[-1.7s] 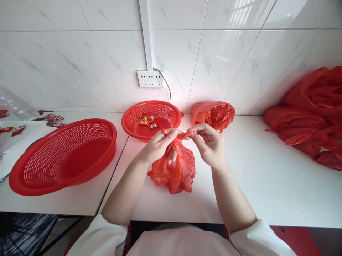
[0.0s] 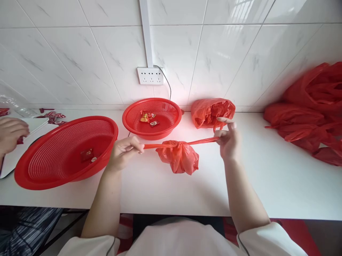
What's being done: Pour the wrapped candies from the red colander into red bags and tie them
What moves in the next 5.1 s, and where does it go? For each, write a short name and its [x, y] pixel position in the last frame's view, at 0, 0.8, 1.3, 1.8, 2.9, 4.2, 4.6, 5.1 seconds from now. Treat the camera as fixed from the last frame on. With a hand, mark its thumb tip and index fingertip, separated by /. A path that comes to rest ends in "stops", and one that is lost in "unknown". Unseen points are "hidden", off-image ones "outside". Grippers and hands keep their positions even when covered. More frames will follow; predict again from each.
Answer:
red plastic bag of candies: [179, 156] [178, 158] [178, 163] [178, 163] [304, 148] stops
bundle of spare red bags: [213, 112] [213, 112] [213, 112] [213, 112] [213, 112] [199, 148] [207, 136] [215, 115]
red plastic bag with handles: hidden hidden hidden hidden hidden [177, 152] [164, 144] [164, 152]
left hand: [142, 148]/[142, 153] [172, 160]/[172, 142] [171, 160]/[172, 162] [173, 163]/[173, 165] [168, 156]/[172, 154] [181, 153]/[184, 151] [145, 140]/[147, 144] [136, 147]/[151, 156]
right hand: [232, 123]/[218, 121] [182, 163]/[187, 146] [183, 163]/[177, 157] [183, 162]/[176, 161] [254, 130]/[255, 126] [196, 160]/[191, 154] [211, 146]/[206, 138] [175, 156]/[171, 157]

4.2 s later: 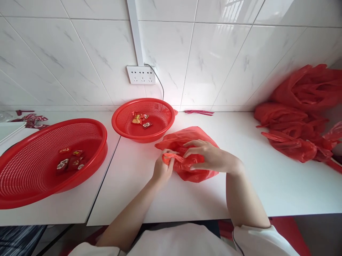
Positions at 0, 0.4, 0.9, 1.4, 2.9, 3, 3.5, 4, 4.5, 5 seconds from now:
bundle of spare red bags: [193, 153] [201, 138] [209, 117] stops
red plastic bag with handles: [171, 157] [158, 148] [157, 161] [165, 169] [163, 168] [162, 171] [163, 170] [158, 166] [159, 166] [165, 163]
red plastic colander: [143, 119] [143, 119] [143, 119] [143, 119] [143, 119] [143, 119] [143, 119] [143, 119] [146, 114] [149, 103]
left hand: [175, 158]/[178, 155] [137, 146]/[139, 149] [125, 155]/[143, 164] [134, 174]/[141, 167] [159, 180]/[163, 164] [158, 187]/[163, 165] [152, 183]/[159, 158] [140, 141]/[140, 148] [143, 143]/[144, 142] [149, 144]/[153, 141]
right hand: [190, 166]/[185, 159] [205, 148]/[201, 140] [168, 163]/[164, 164] [181, 160]/[178, 160] unknown

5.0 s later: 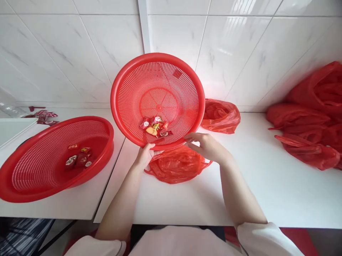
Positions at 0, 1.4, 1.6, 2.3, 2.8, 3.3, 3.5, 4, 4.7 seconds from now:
red plastic colander: [158, 102] [165, 105] [165, 105] [163, 104] [166, 105] [175, 108] [171, 107] [168, 106] [175, 109]
pink and white wrapped candy: [158, 119] [180, 147] [181, 145] [180, 151] [175, 167] stops
small red wrapped candy: [166, 125] [166, 125] [166, 125] [166, 125] [166, 125] [181, 139] [187, 145] [180, 153] [178, 159]
dark red and white wrapped candy: [164, 133] [164, 133] [164, 133] [164, 133] [164, 133] [164, 133] [164, 133] [164, 133] [176, 148]
left hand: [156, 144]/[160, 141] [159, 145]/[162, 141] [159, 145]/[162, 141] [158, 145]/[160, 140] [161, 145]/[164, 142] [164, 148]/[167, 144] [163, 147]/[165, 144] [161, 146]/[165, 142] [164, 148]/[167, 143]
right hand: [188, 144]/[183, 140] [180, 141]/[176, 148] [180, 140]/[178, 148] [182, 157]/[176, 155] [181, 146]/[175, 145] [178, 150]/[177, 141] [185, 146]/[177, 142] [185, 152]/[175, 148] [176, 156]/[169, 145]

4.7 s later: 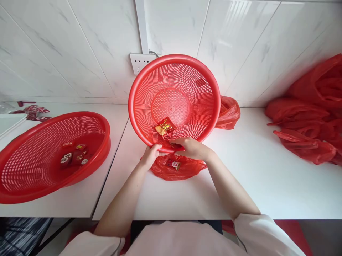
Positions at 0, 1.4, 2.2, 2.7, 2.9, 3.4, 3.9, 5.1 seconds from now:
red plastic colander: [174, 104] [194, 108] [197, 111] [196, 112] [195, 112] [196, 111] [176, 103] [170, 101]
red and gold snack packet: [165, 127] [165, 127] [175, 133] [175, 135] [174, 135] [172, 131] [168, 132] [170, 134]
dark red and white wrapped candy: [175, 145] hidden hidden hidden hidden hidden [169, 161] [169, 161]
red candy with round white label: hidden hidden hidden hidden hidden [182, 142] [179, 144] [177, 161]
left hand: [163, 145]/[165, 140] [171, 151]/[174, 150] [175, 153]/[176, 152] [175, 152]/[176, 152] [175, 152]/[177, 149] [174, 151]/[178, 147] [164, 145]/[167, 143] [161, 144]/[165, 138]
right hand: [175, 153]/[167, 142] [181, 137]/[172, 128] [174, 138]/[176, 135] [174, 139]/[175, 136] [174, 139]/[175, 137] [178, 131]/[178, 125] [176, 151]/[171, 143] [178, 139]/[174, 134]

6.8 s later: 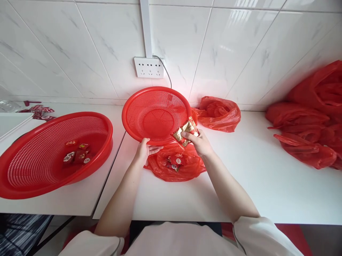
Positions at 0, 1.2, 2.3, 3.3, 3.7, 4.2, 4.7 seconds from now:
red and gold snack packet: [185, 133] [173, 136] [172, 146] [173, 147] [174, 144] [168, 143] [169, 142]
left hand: [151, 139]/[153, 138] [158, 140]/[158, 139] [169, 147]/[168, 145] [170, 147]/[169, 146] [172, 150]/[174, 148] [164, 144]/[169, 141] [170, 151]/[171, 153]
right hand: [182, 134]/[181, 131] [178, 132]/[171, 135] [171, 144]/[172, 145] [170, 145]/[170, 145] [172, 140]/[172, 143] [172, 151]/[168, 151] [173, 151]/[169, 154]

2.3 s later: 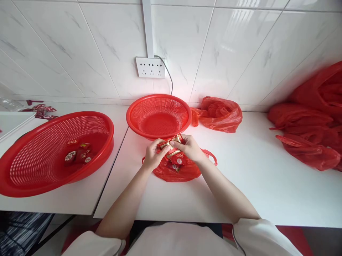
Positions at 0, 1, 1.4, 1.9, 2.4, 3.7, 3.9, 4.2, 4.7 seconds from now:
red plastic colander: [159, 116] [159, 116] [159, 116] [159, 116] [159, 116] [159, 116] [160, 122] [156, 84] [12, 182]
red plastic colander: [59, 153] [59, 153] [59, 153] [59, 153] [59, 153] [59, 153] [59, 153] [98, 132] [113, 128]
red and gold snack packet: [173, 146] [174, 147] [175, 144] [169, 143] [170, 142] [183, 153] stops
left hand: [170, 147]/[169, 145] [171, 147]/[170, 146] [173, 150]/[175, 148] [165, 144]/[170, 141] [171, 150]/[172, 153] [115, 172]/[98, 160] [91, 183]/[61, 180] [108, 159]/[92, 156] unknown
right hand: [172, 144]/[173, 145] [171, 144]/[172, 145] [173, 140]/[173, 143] [173, 151]/[170, 150] [175, 151]/[170, 153] [185, 138]/[183, 124] [178, 135]/[180, 129] [190, 122]/[199, 113] [127, 162]/[128, 149]

